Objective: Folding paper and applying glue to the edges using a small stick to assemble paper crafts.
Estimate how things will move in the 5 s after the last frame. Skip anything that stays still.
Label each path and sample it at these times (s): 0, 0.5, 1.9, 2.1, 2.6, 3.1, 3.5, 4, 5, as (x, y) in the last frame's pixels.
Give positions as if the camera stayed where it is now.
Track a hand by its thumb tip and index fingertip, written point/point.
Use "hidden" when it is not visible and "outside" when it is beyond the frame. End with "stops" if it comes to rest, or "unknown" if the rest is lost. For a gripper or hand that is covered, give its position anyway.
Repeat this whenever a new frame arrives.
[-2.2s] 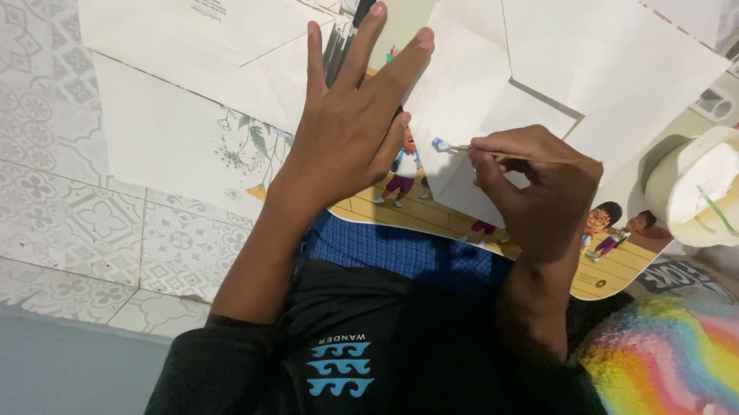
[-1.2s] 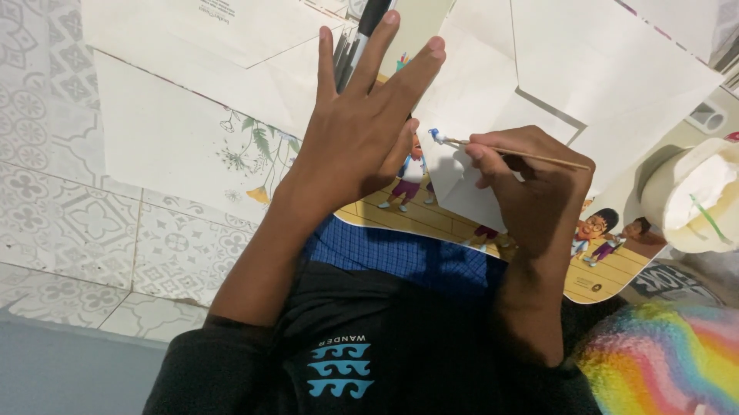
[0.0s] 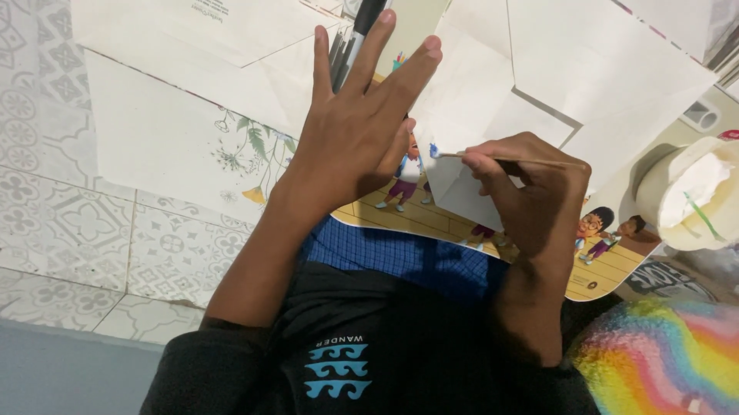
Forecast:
thin wooden glue stick with blue tip: (508, 159) (503, 152) (515, 156) (507, 139) (519, 154) (514, 170) (506, 160) (502, 148) (507, 182)
right hand: (464, 155)/(472, 150) (461, 145)/(468, 145) (469, 153)/(477, 151) (463, 133)/(472, 128) (475, 151)/(483, 145) (471, 168)/(476, 163) (466, 155)/(469, 155) (466, 142)/(470, 139) (468, 184)/(472, 179)

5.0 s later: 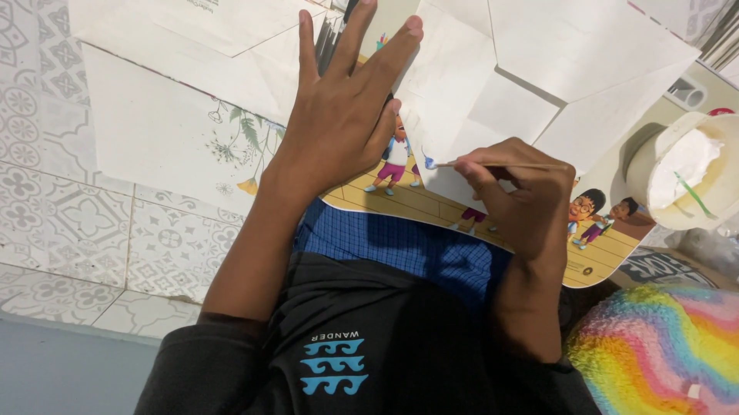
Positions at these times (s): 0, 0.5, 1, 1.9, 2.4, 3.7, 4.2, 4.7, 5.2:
thin wooden glue stick with blue tip: (498, 165) (496, 158) (500, 152) (506, 157) (497, 168) (483, 121) (481, 118) (481, 119) (489, 140)
right hand: (459, 168)/(462, 163) (453, 156)/(460, 156) (457, 150)/(465, 147) (461, 156)/(470, 152) (454, 169)/(462, 164) (443, 115)/(449, 115) (441, 112)/(446, 108) (442, 112)/(446, 109) (447, 139)/(455, 133)

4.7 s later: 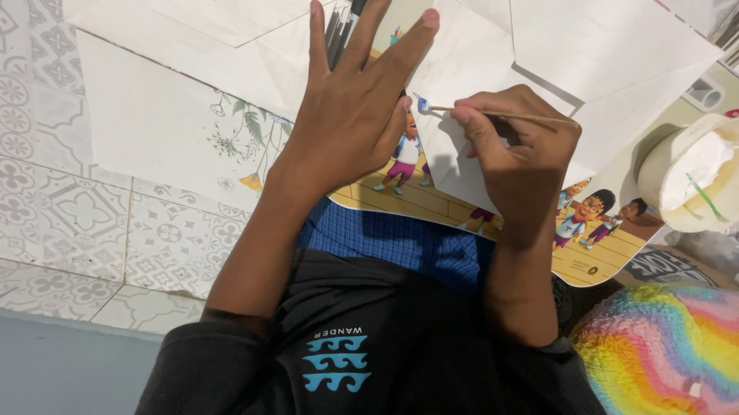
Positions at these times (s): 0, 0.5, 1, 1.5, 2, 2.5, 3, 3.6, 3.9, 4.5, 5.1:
thin wooden glue stick with blue tip: (498, 114) (504, 136) (500, 127) (508, 126) (519, 139) (502, 152) (502, 157) (501, 159) (519, 127) (494, 110) (496, 113)
right hand: (456, 106)/(462, 103) (461, 134)/(470, 129) (462, 115)/(466, 117) (469, 117)/(474, 117) (477, 130)/(485, 129) (461, 152)/(473, 148) (460, 157)/(470, 154) (461, 156)/(467, 154) (479, 121)/(482, 123) (452, 105)/(458, 100) (459, 105)/(460, 106)

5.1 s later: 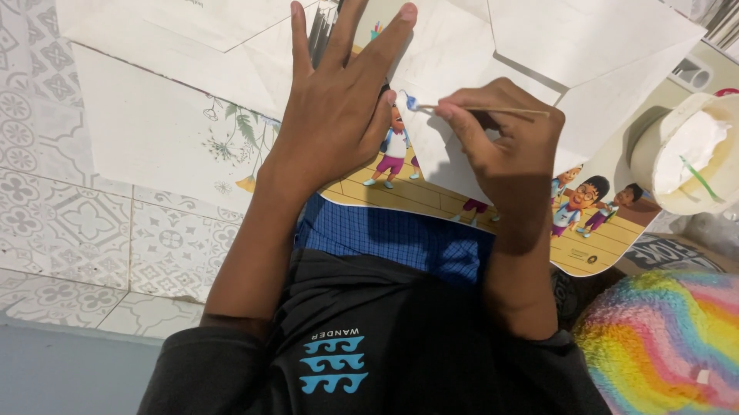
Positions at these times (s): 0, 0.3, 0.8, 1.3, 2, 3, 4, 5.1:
thin wooden glue stick with blue tip: (479, 108) (496, 121) (493, 144) (491, 137) (492, 133) (496, 145) (498, 124) (575, 168)
right hand: (442, 103)/(443, 103) (453, 118)/(458, 115) (451, 143)/(462, 140) (452, 134)/(461, 136) (453, 132)/(458, 129) (459, 147)/(462, 141) (462, 120)/(467, 119) (549, 155)/(549, 160)

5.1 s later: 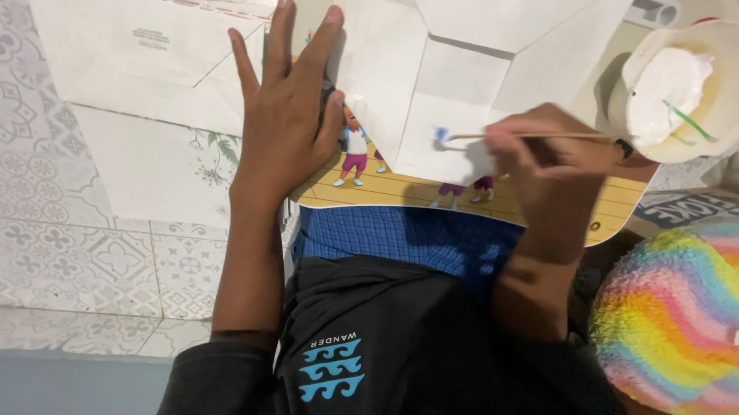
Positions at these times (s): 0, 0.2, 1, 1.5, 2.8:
thin wooden glue stick with blue tip: (523, 135) (619, 138) (493, 108) (438, 90) (447, 122)
right hand: (495, 127)/(497, 132) (578, 120)/(575, 131) (452, 109)/(455, 105) (403, 91)/(404, 83) (412, 123)/(416, 118)

